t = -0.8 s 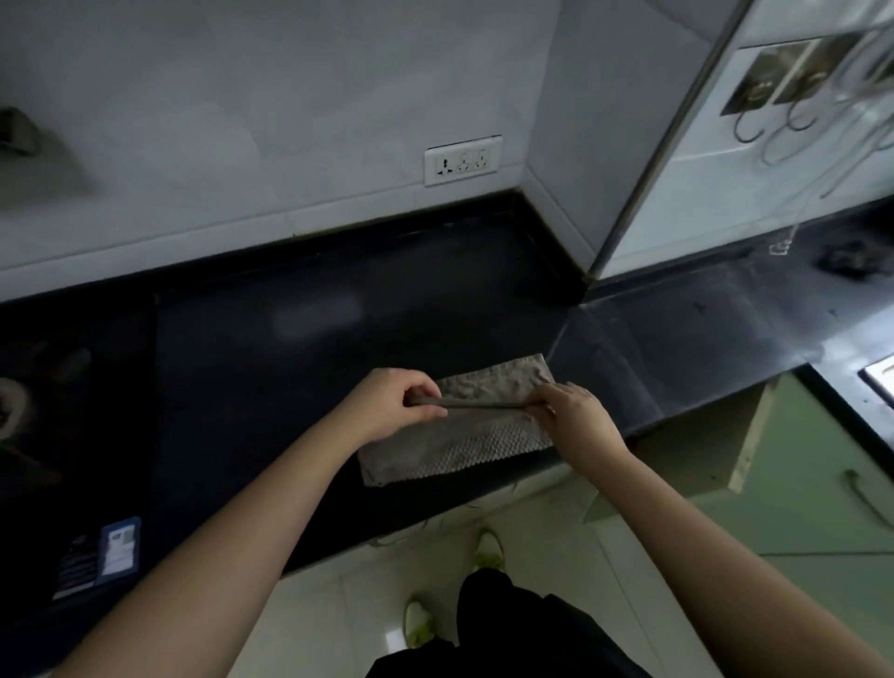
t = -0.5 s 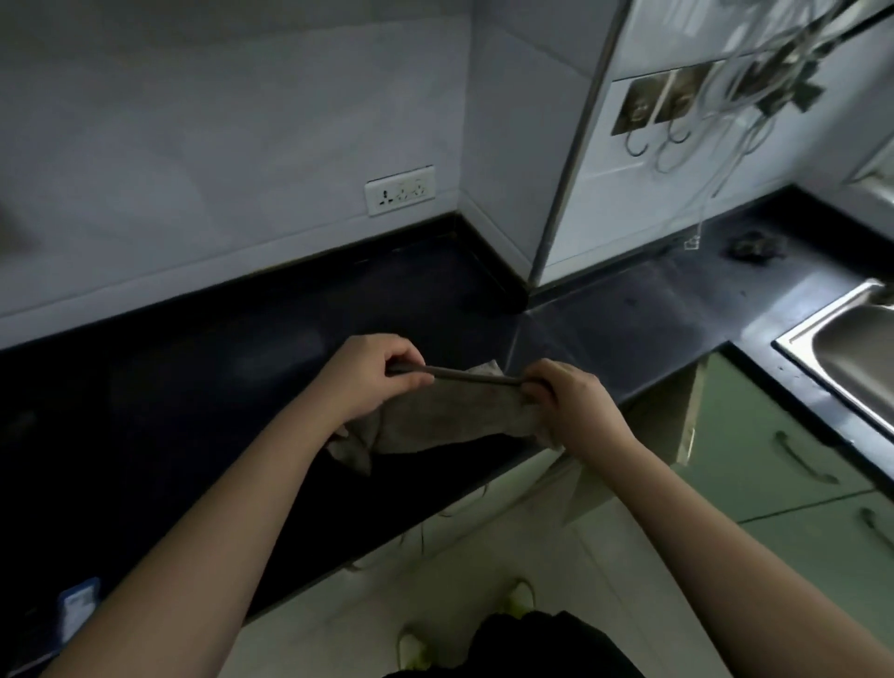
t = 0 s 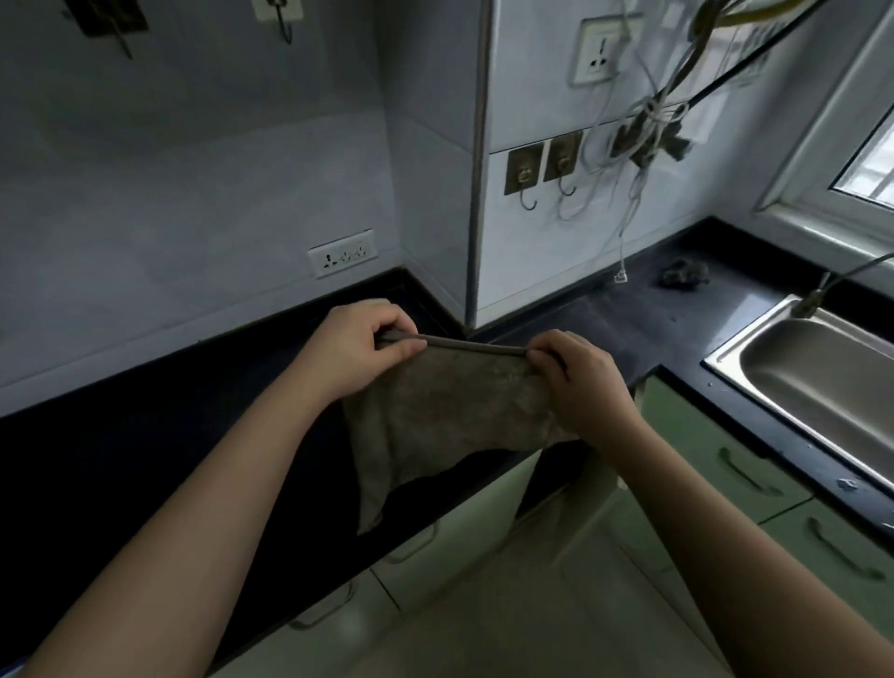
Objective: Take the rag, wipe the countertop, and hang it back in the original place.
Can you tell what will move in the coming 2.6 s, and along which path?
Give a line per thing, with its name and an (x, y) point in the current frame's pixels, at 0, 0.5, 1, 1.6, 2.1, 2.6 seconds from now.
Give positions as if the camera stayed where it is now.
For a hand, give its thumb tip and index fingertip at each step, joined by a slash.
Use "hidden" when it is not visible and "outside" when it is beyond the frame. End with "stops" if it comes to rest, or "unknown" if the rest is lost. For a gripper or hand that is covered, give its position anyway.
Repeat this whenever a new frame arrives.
gray-brown rag: (454, 408) (592, 385) (563, 329) (560, 270) (572, 231) (549, 231)
left hand: (422, 344)/(418, 342) (539, 310)/(547, 307) (532, 250)/(527, 252) (509, 228)/(522, 228) (531, 192)/(534, 180) (510, 199)/(512, 188)
right hand: (534, 350)/(524, 356) (650, 307)/(637, 314) (616, 289)/(613, 275) (617, 230)/(606, 223) (619, 174)/(607, 165) (584, 178)/(570, 176)

